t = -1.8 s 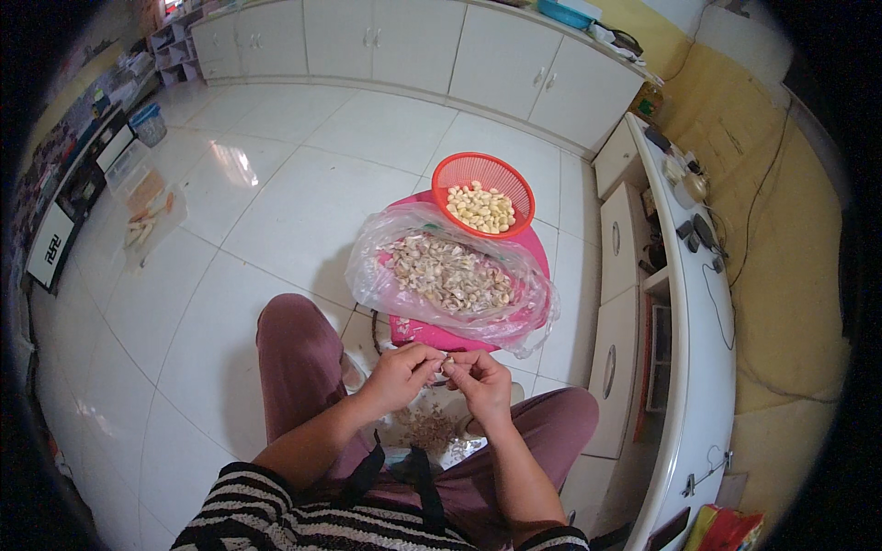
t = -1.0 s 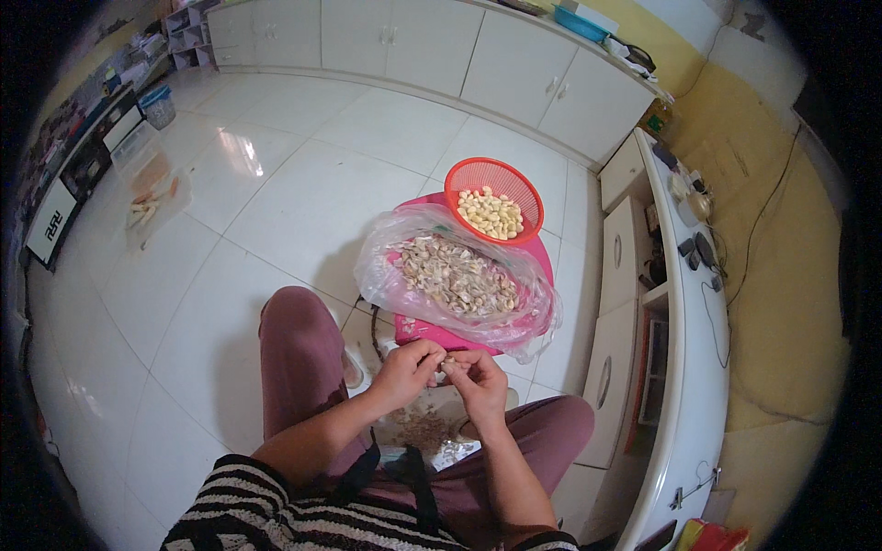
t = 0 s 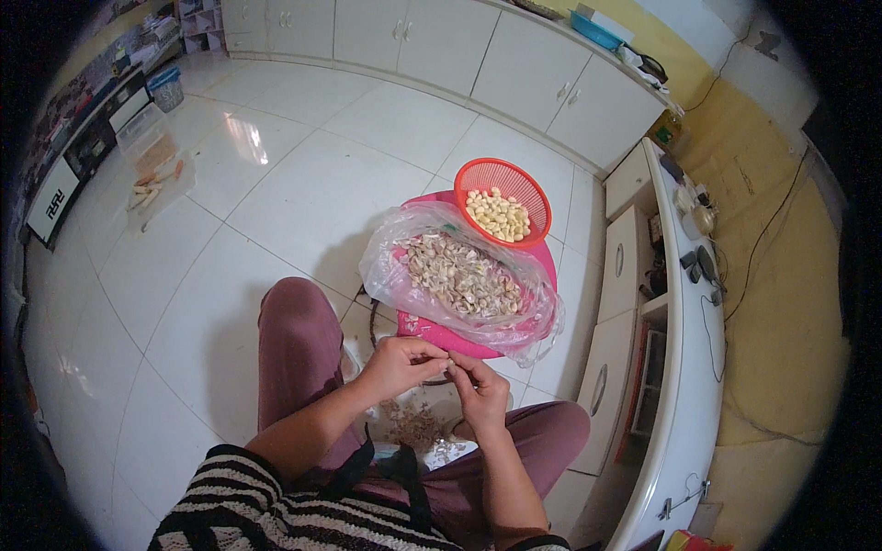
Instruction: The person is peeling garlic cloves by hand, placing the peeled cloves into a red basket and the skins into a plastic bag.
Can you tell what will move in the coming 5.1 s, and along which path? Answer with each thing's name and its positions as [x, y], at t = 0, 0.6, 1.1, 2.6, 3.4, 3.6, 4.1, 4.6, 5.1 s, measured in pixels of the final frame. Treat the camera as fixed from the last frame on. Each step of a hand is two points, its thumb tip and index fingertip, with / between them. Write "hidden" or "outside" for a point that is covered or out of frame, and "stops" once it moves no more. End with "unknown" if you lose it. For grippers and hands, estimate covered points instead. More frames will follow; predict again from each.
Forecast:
single garlic clove: [449, 361] [445, 362] [450, 363] [444, 365] [455, 364] [490, 359] stops
left hand: [444, 363]/[445, 357] [440, 364]/[441, 363] [439, 360]/[439, 359] [437, 361]/[434, 362] [445, 359]/[445, 365] [446, 370]/[444, 374] [481, 373]/[489, 361] [477, 369]/[478, 363] [471, 348]/[471, 342]
right hand: [452, 368]/[454, 354] [448, 371]/[450, 356] [454, 368]/[455, 356] [448, 371]/[448, 360] [462, 371]/[461, 360] [494, 362]/[489, 356] [500, 364]/[498, 363] [494, 364]/[491, 360] [494, 364]/[494, 353]

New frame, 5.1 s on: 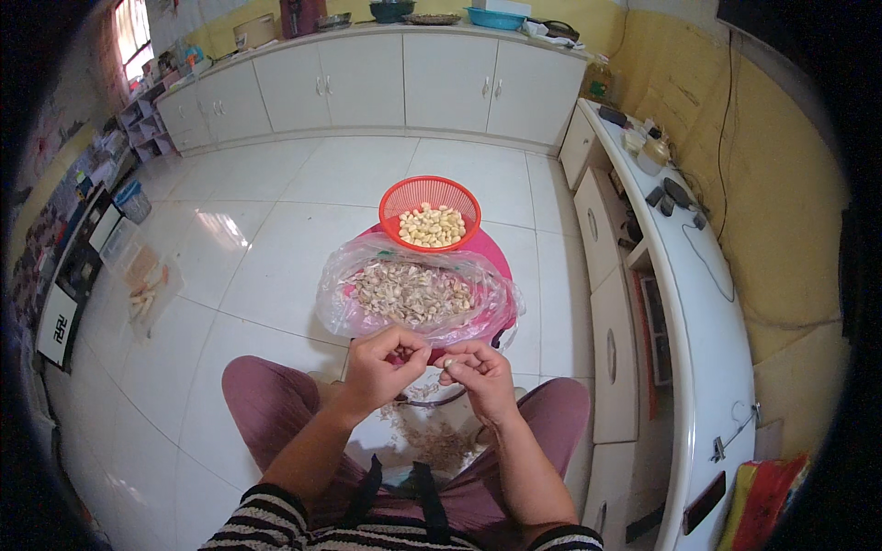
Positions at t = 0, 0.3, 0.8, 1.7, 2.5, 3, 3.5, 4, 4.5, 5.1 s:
single garlic clove: [448, 364] [460, 357] [452, 362] [454, 360] [456, 360] [457, 358] [466, 357] [453, 360] [448, 363] [457, 316]
left hand: [423, 353]/[420, 347] [430, 364]/[435, 348] [440, 370]/[446, 360] [442, 371]/[443, 362] [443, 365]/[448, 356] [445, 366]/[447, 357] [439, 373]/[438, 359] [439, 364]/[446, 352] [437, 362]/[437, 357] [400, 341]/[395, 337]
right hand: [453, 362]/[452, 351] [469, 356]/[459, 351] [461, 362]/[454, 358] [462, 356]/[454, 357] [463, 360]/[453, 358] [464, 360]/[454, 358] [476, 356]/[460, 356] [460, 361]/[454, 356] [453, 366]/[450, 359] [462, 314]/[459, 312]

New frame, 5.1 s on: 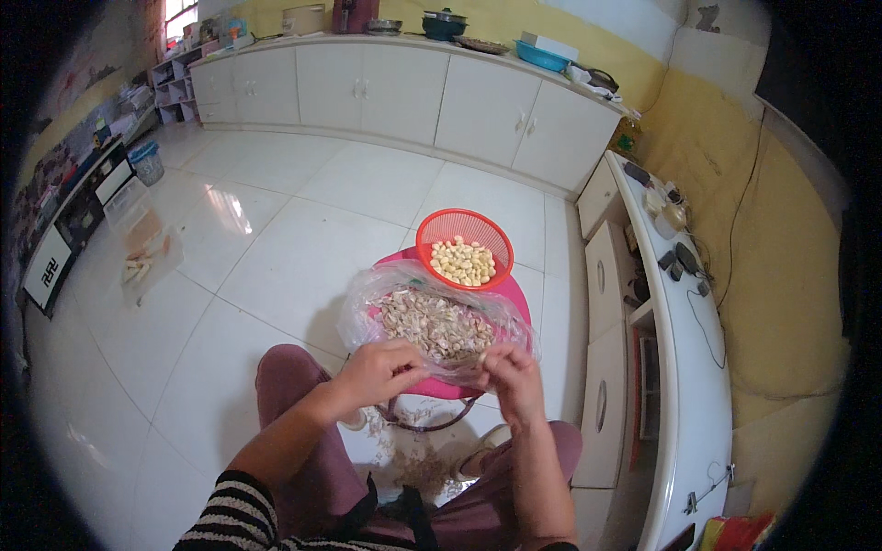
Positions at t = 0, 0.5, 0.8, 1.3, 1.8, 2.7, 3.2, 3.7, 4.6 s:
handful of unpeeled garlic cloves: hidden hidden hidden [396, 295] [393, 293] [398, 317] [393, 306] [377, 308] [367, 302]
left hand: [423, 373]/[418, 368] [401, 314]/[401, 301] [410, 325]/[412, 314] [408, 298]/[406, 297] [403, 291]/[414, 301] [408, 298]/[423, 295] [382, 280]/[402, 283] [373, 284]/[386, 280] [358, 276]/[373, 277]
right hand: [487, 356]/[485, 353] [455, 297]/[455, 287] [440, 332]/[439, 322] [464, 318]/[461, 308] [457, 315]/[462, 312] [434, 299]/[433, 290] [425, 300]/[426, 285] [444, 312]/[444, 305] [416, 312]/[417, 304]

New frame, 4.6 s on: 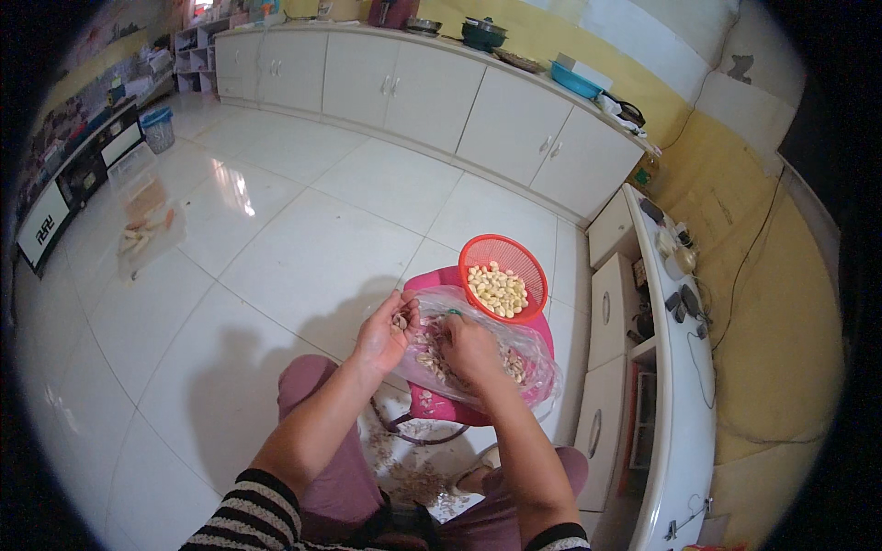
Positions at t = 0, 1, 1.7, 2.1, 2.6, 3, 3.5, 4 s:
handful of unpeeled garlic cloves: [401, 321] [414, 328] [406, 322] [428, 338] [419, 331] [421, 333] [428, 339] [429, 338]
left hand: [395, 293]/[409, 295] [417, 304]/[426, 297] [403, 296]/[418, 298] [429, 311]/[447, 312] [419, 306]/[433, 307] [422, 308]/[435, 310] [437, 320]/[450, 312] [433, 315]/[447, 314]
right hand: [449, 336]/[450, 328] [442, 319]/[446, 297] [475, 335]/[480, 326] [457, 324]/[459, 306] [466, 359]/[462, 353] [484, 341]/[488, 335] [474, 348]/[475, 334] [482, 364]/[480, 352]

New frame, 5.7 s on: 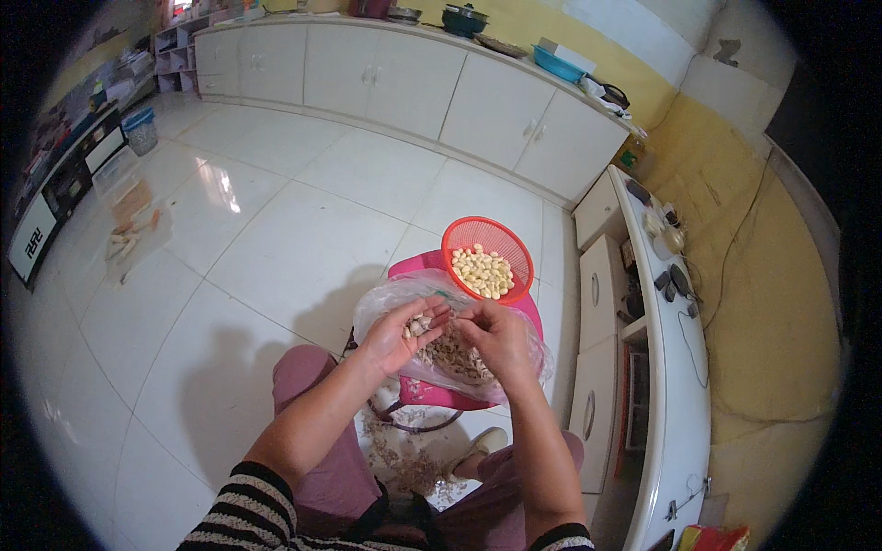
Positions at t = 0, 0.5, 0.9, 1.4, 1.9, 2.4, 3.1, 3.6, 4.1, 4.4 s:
left hand: [419, 300]/[439, 300] [415, 300]/[432, 302] [419, 300]/[437, 302] [407, 294]/[423, 297] [413, 296]/[432, 299] [408, 295]/[421, 294] [410, 296]/[427, 295] [407, 292]/[429, 291] [407, 293]/[429, 294] [403, 292]/[423, 294]
right hand: [460, 325]/[468, 319] [465, 365]/[465, 361] [463, 321]/[467, 308] [463, 334]/[460, 330] [463, 313]/[467, 304] [444, 321]/[441, 314] [463, 324]/[466, 315] [456, 331]/[458, 322] [453, 309]/[459, 302] [448, 352]/[447, 339]

